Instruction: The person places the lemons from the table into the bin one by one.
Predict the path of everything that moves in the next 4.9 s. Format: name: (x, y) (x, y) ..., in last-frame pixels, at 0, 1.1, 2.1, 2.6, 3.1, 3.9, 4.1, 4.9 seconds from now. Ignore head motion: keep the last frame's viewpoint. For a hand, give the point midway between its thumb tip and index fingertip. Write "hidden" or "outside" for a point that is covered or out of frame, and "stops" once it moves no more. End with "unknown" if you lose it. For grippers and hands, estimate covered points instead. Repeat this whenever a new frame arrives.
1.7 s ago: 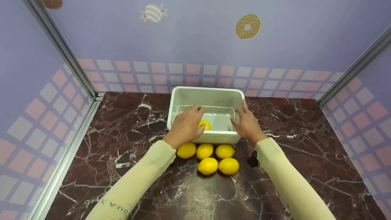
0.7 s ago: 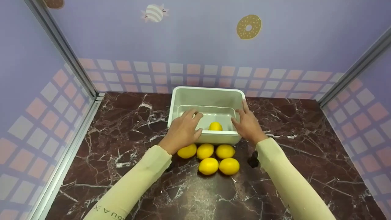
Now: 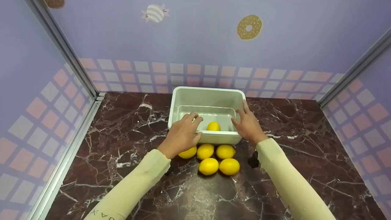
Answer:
left hand: (199, 123) (197, 128) (195, 131) (194, 133) (194, 136) (195, 140) (194, 142) (193, 145)

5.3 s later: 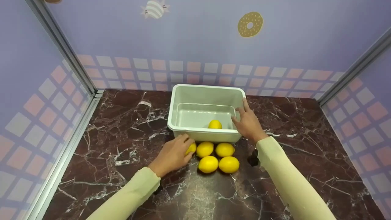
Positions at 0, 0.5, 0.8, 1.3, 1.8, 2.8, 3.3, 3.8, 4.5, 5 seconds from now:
yellow lemon: (188, 148) (188, 148) (188, 148) (188, 147) (189, 148) (189, 154) (190, 157) stops
left hand: (191, 145) (190, 146) (190, 146) (190, 147) (190, 148) (190, 151) (190, 154) stops

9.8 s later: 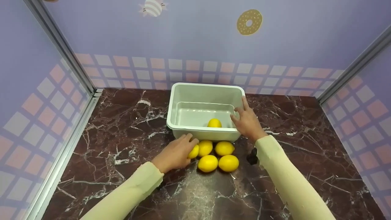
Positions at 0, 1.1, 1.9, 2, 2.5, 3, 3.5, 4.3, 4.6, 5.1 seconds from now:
yellow lemon: (192, 150) (193, 148) (195, 146) (195, 146) (196, 146) (197, 145) (198, 143) (200, 139) stops
left hand: (191, 148) (191, 146) (193, 144) (193, 144) (194, 144) (195, 143) (197, 140) (199, 138) (199, 137) (199, 135)

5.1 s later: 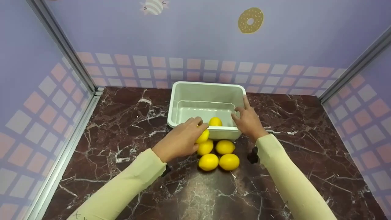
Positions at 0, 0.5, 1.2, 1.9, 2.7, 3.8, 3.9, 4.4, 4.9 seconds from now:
yellow lemon: (202, 135) (203, 133) (203, 129) (205, 126) (207, 123) (209, 119) (209, 119) (210, 117) (211, 115)
left hand: (199, 133) (201, 130) (202, 126) (203, 124) (206, 121) (208, 117) (208, 117) (209, 115) (210, 113)

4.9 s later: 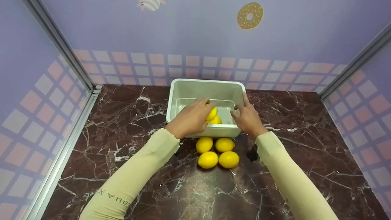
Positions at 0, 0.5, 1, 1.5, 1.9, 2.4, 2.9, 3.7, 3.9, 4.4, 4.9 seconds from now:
yellow lemon: (210, 113) (211, 112) (214, 110) (215, 108) (215, 106) (215, 103) (213, 100) (213, 98) stops
left hand: (209, 111) (211, 110) (213, 108) (215, 107) (214, 105) (214, 103) (212, 100) (211, 98) (211, 98) (213, 96) (213, 95)

